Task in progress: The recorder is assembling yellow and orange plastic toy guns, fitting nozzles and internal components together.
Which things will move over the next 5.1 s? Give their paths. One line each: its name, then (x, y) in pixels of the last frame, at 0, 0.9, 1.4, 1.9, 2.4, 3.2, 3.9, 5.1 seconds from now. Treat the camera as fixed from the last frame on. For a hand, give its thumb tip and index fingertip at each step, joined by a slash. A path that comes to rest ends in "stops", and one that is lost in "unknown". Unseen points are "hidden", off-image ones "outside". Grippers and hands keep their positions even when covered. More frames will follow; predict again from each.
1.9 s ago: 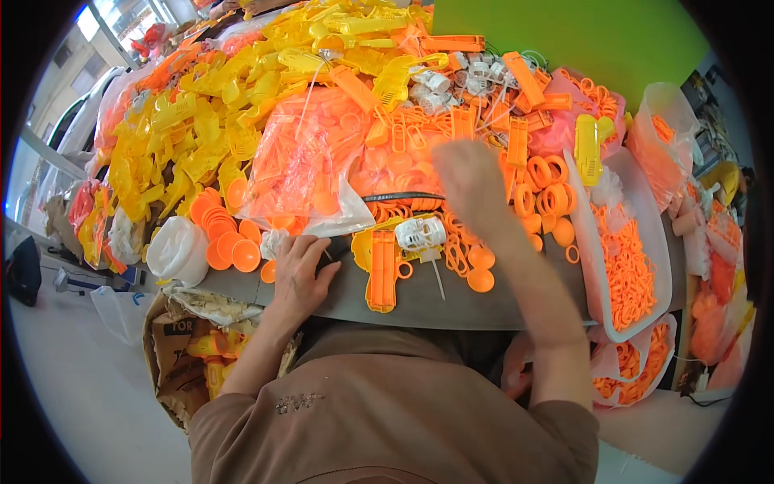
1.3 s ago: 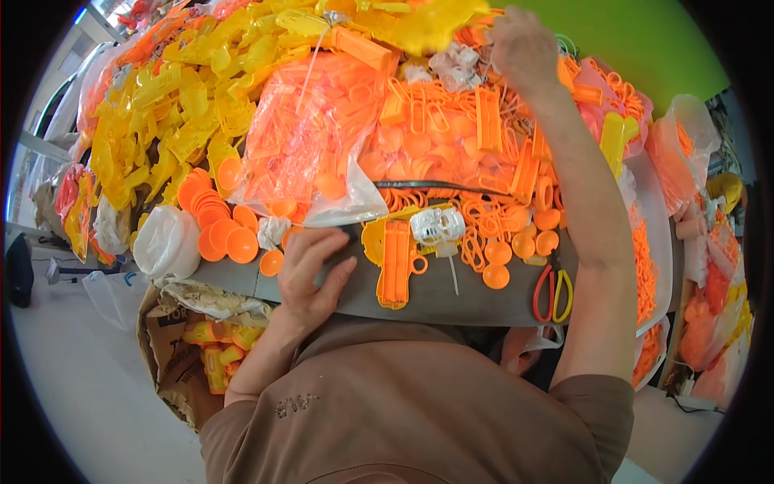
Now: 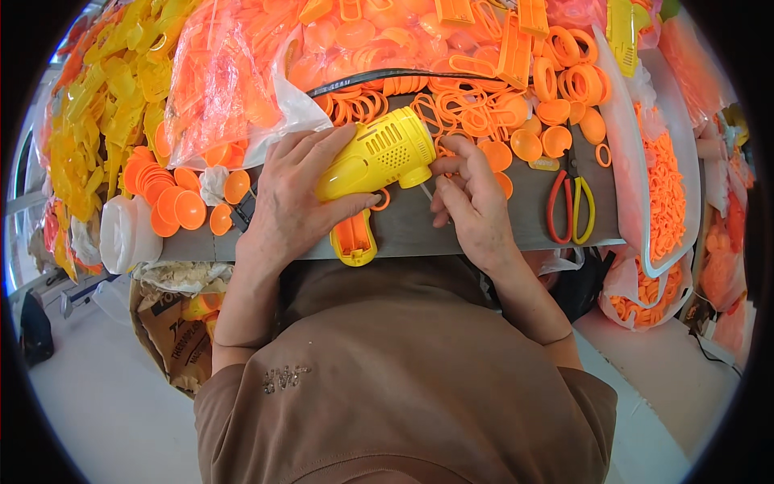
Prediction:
yellow toy gun body with orange grip insert and white mechanism: (352, 220) (346, 219) (347, 231) (355, 235) (370, 247) (389, 258) (307, 258) (360, 294)
yellow vented toy gun shell half: (375, 155) (374, 156) (372, 167) (369, 166) (331, 232) (382, 215) (322, 205) (359, 244)
left hand: (368, 199)/(349, 127) (362, 196)/(355, 128) (364, 213)/(349, 145) (367, 216)/(331, 136) (353, 287)/(344, 198) (352, 257)/(346, 200) (164, 223)/(257, 147) (343, 318)/(341, 167)
right hand: (443, 183)/(443, 143) (442, 180)/(437, 142) (414, 188)/(429, 142) (408, 193)/(426, 128) (395, 270)/(404, 165) (385, 283)/(392, 167) (342, 284)/(415, 167) (368, 286)/(422, 221)

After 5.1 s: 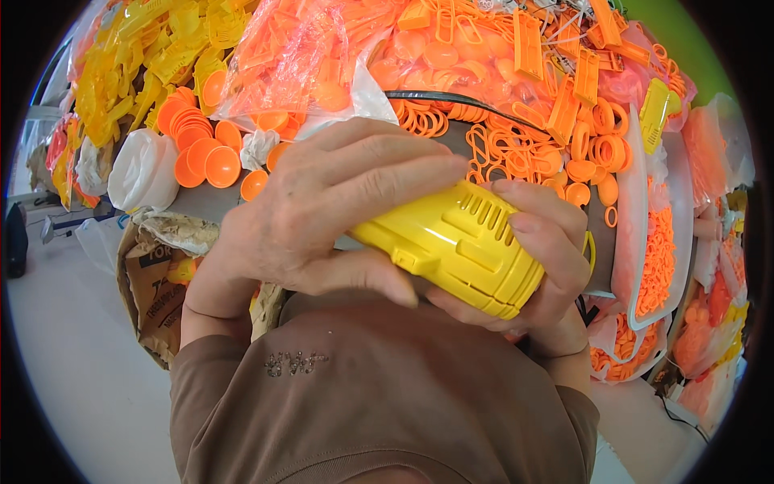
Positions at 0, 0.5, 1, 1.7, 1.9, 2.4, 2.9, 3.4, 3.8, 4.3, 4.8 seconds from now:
yellow toy gun body with orange grip insert and white mechanism: (441, 276) (407, 342) (419, 355) (420, 349) (422, 331) (424, 276) (417, 275) (424, 270) (387, 221) (298, 216) (303, 217)
yellow vented toy gun shell half: (453, 232) (422, 310) (431, 327) (428, 323) (426, 296) (421, 244) (413, 241) (416, 238) (359, 198) (252, 175) (267, 167)
left hand: (414, 297)/(453, 164) (386, 323)/(433, 273) (386, 344)/(425, 296) (396, 338)/(434, 287) (399, 327)/(442, 253) (408, 290)/(417, 185) (410, 286)/(416, 184) (416, 286)/(417, 194) (381, 257)/(375, 159) (221, 210)/(277, 117) (240, 241)/(292, 119)
right hand: (426, 277)/(519, 224) (474, 371)/(446, 312) (464, 356)/(446, 306) (489, 350)/(450, 304) (505, 384)/(498, 269) (445, 289)/(476, 274) (438, 288)/(468, 278) (440, 269)/(473, 265) (524, 247)/(566, 169) (405, 245)/(383, 184) (380, 289)/(390, 207)

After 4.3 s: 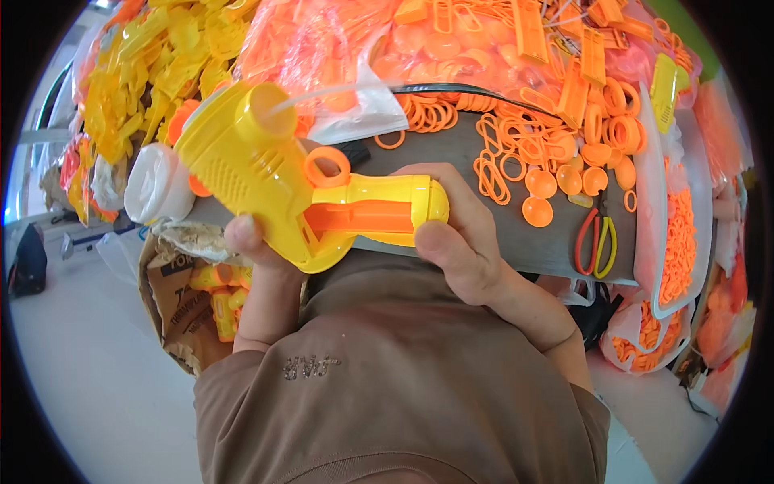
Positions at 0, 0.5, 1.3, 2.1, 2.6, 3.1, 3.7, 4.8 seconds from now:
yellow toy gun body with orange grip insert and white mechanism: (308, 218) (313, 219) (378, 175) (366, 216) (362, 228) (373, 252) (372, 247) (396, 249)
yellow vented toy gun shell half: (260, 181) (273, 173) (351, 130) (338, 167) (338, 190) (354, 223) (353, 204) (376, 207)
orange dome cap: (537, 211) (537, 211) (527, 216) (473, 235) (450, 236) (455, 267) (458, 263) (471, 266)
orange collar ring: hidden hidden hidden hidden hidden hidden (474, 133) (431, 212)
left hand: (232, 218)/(282, 122) (252, 247)/(296, 123) (354, 164)/(363, 107) (332, 202)/(360, 136) (328, 194)/(353, 140) (352, 226)/(366, 173) (348, 203)/(370, 157) (384, 206)/(399, 157)
right hand: (415, 241)/(393, 180) (394, 286)/(400, 203) (526, 231)/(520, 206) (465, 259)/(463, 202) (452, 253)/(439, 214) (427, 135)/(424, 122) (484, 143)/(480, 142) (442, 238)/(425, 180)

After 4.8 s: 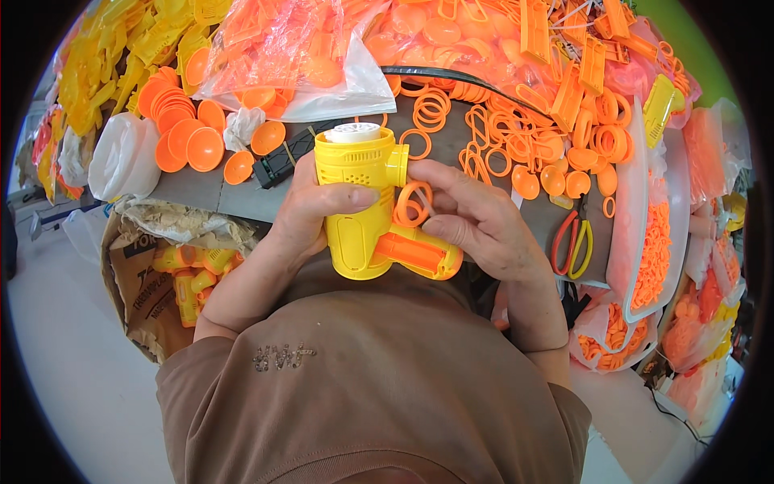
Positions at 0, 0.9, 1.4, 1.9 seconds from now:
yellow toy gun body with orange grip insert and white mechanism: (375, 240) (382, 244) (389, 255) (367, 250)
yellow vented toy gun shell half: (357, 194) (368, 196) (372, 215) (353, 272)
orange collar ring: (415, 202) (430, 184) (430, 191) (424, 244)
left hand: (367, 193)/(384, 141) (380, 214)/(394, 157) (391, 231)/(392, 164) (383, 288)/(373, 202)
right hand: (424, 230)/(411, 169) (415, 212)/(426, 152) (417, 219)/(425, 165) (409, 273)/(445, 243)

